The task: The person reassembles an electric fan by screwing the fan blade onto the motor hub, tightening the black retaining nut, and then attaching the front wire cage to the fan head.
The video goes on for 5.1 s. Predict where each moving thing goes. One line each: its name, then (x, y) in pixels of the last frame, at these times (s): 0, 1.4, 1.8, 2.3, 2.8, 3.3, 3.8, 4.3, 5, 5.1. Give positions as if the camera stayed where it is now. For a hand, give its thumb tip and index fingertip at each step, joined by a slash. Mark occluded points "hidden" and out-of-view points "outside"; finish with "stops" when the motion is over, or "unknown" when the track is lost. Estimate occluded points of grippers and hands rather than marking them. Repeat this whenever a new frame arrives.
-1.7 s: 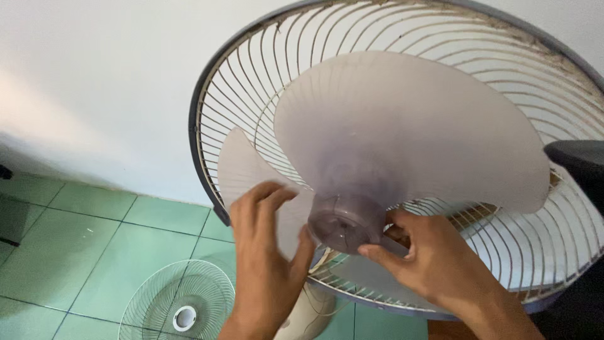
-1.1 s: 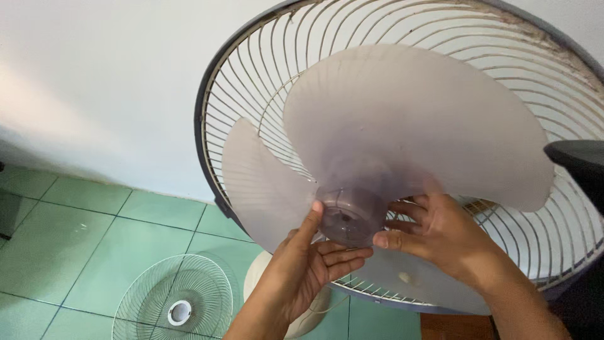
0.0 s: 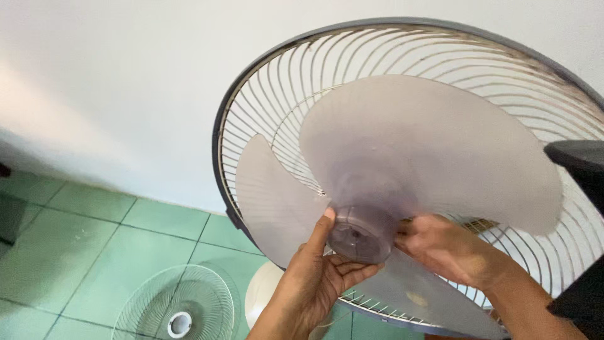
translucent purple fan blade: (368, 200) (371, 217) (373, 216) (369, 205) (379, 208) (388, 203) (385, 206) stops
left hand: (325, 212)/(355, 234) (333, 219)/(336, 244) (334, 218)/(358, 233) (339, 209)/(328, 231) (335, 240)/(313, 237) (352, 230)/(339, 232) (375, 248)/(388, 269) (364, 246)/(374, 265) (365, 241)/(381, 258) (366, 242)/(379, 260)
right hand: (409, 234)/(373, 222) (412, 208)/(390, 217) (413, 199)/(396, 214) (388, 267)/(397, 231) (381, 256)/(407, 250) (391, 251)/(406, 237) (387, 254)/(400, 243) (388, 259)/(399, 247) (389, 266)/(411, 242) (406, 279)/(435, 251)

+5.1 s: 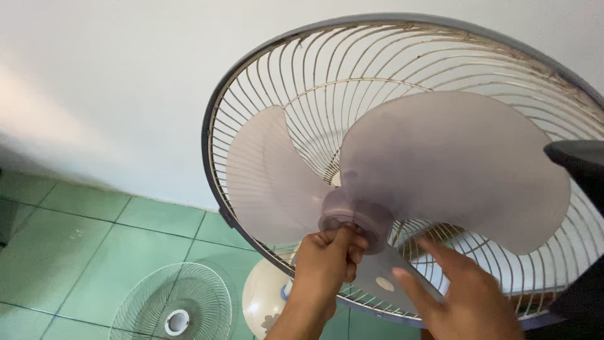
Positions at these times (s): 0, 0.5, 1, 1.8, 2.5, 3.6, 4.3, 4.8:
translucent purple fan blade: (361, 194) (361, 198) (365, 204) (355, 196) (355, 202) (286, 121) stops
left hand: (351, 230)/(363, 247) (342, 228)/(355, 238) (325, 237)/(349, 252) (341, 228)/(349, 250) (345, 225)/(337, 234) (340, 245)/(322, 247) outside outside
right hand: (391, 265)/(421, 235) (359, 236)/(342, 207) (385, 250)/(401, 225) (365, 234)/(382, 214) (361, 240)/(370, 223) (426, 263)/(425, 247) outside outside/(225, 335)

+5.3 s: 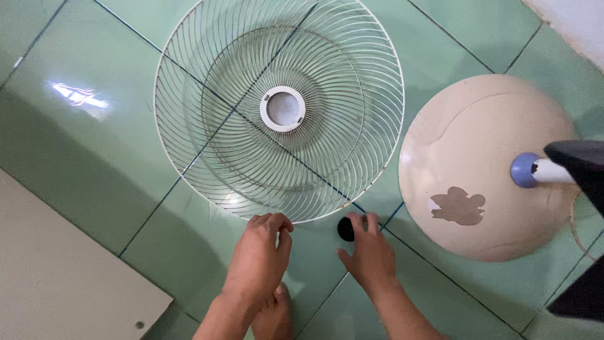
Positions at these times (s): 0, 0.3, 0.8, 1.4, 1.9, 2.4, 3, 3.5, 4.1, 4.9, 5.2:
black retaining nut: (347, 229) (358, 239) hidden hidden hidden hidden hidden hidden hidden hidden hidden
left hand: (284, 233)/(285, 232) (302, 235)/(301, 232) unknown

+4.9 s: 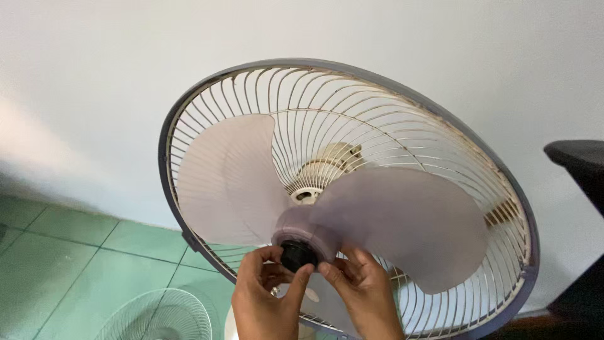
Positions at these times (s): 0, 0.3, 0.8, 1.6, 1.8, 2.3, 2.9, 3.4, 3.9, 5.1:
translucent purple fan blade: (311, 219) (312, 213) (312, 218) (308, 215) (309, 218) (306, 217) (308, 219) (306, 217) (306, 217) (294, 215)
black retaining nut: (298, 255) (300, 246) (303, 251) (297, 249) (298, 250) (296, 252) (298, 252) (296, 249) (297, 253) (289, 245)
left hand: (309, 263)/(278, 244) (310, 265)/(284, 242) (294, 239)/(284, 254) (306, 259)/(282, 258) (287, 243)/(296, 263) (304, 257)/(282, 251) (282, 238)/(300, 270) (296, 249)/(295, 270) (309, 258)/(278, 245) (273, 247)/(276, 258)

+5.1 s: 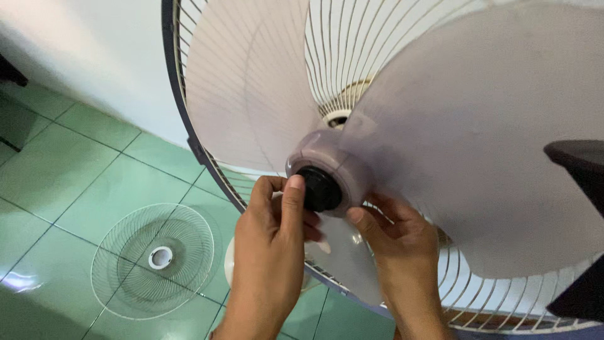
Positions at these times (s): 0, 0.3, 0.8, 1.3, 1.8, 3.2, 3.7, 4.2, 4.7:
left hand: (302, 186)/(299, 201) (324, 219)/(296, 178) (327, 219)/(290, 169) (277, 172)/(303, 198) (292, 182)/(318, 211) (280, 178)/(315, 210) (314, 180)/(313, 198) (306, 177)/(304, 197) (332, 199)/(295, 190)
right hand: (355, 215)/(362, 200) (349, 211)/(360, 194) (356, 208)/(360, 192) (357, 205)/(364, 190) (353, 207)/(362, 190) (355, 208)/(361, 194) (355, 205)/(360, 192) (355, 207)/(363, 191) (354, 207)/(361, 187)

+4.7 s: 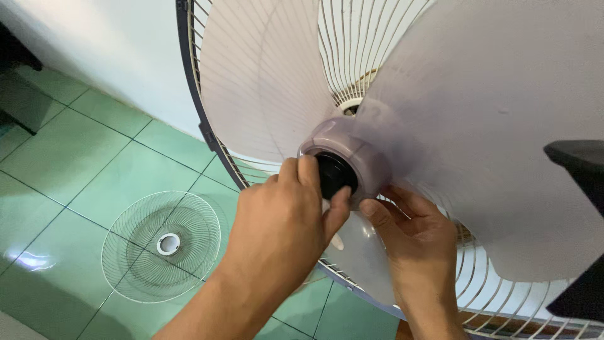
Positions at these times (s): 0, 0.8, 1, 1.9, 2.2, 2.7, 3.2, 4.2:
left hand: (346, 196)/(307, 185) (340, 199)/(292, 188) (341, 194)/(295, 195) (342, 192)/(297, 193) (306, 153)/(335, 203) (311, 160)/(326, 205) (344, 206)/(302, 195) (337, 206)/(295, 194)

